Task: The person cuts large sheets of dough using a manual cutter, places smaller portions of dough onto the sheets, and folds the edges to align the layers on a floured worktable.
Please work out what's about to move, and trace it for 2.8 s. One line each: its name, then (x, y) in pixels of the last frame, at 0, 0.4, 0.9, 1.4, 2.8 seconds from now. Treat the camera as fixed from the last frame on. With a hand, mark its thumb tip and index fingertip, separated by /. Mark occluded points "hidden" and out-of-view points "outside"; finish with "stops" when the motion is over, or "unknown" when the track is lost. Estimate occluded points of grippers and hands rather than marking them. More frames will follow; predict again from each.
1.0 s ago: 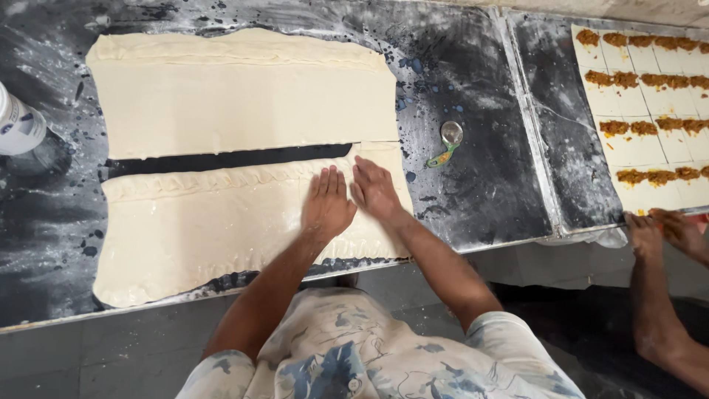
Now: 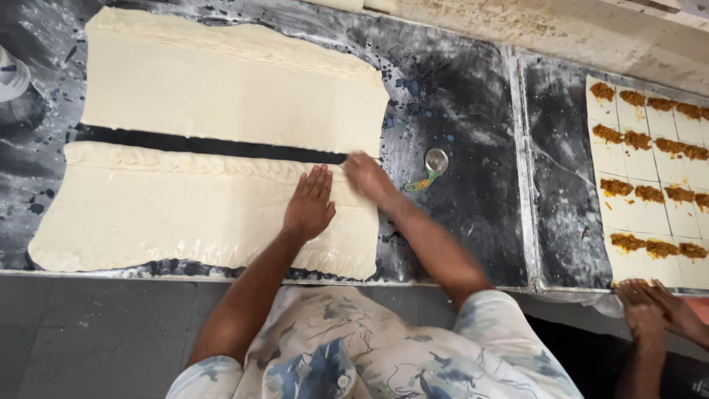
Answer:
left hand: (333, 206)/(329, 175) (351, 212)/(342, 178) (350, 206)/(348, 175) (353, 207)/(354, 177) (336, 189)/(348, 162)
right hand: (343, 175)/(343, 174) (355, 168)/(348, 161) (356, 173)/(357, 168) (362, 183)/(364, 177) (346, 201)/(350, 180)

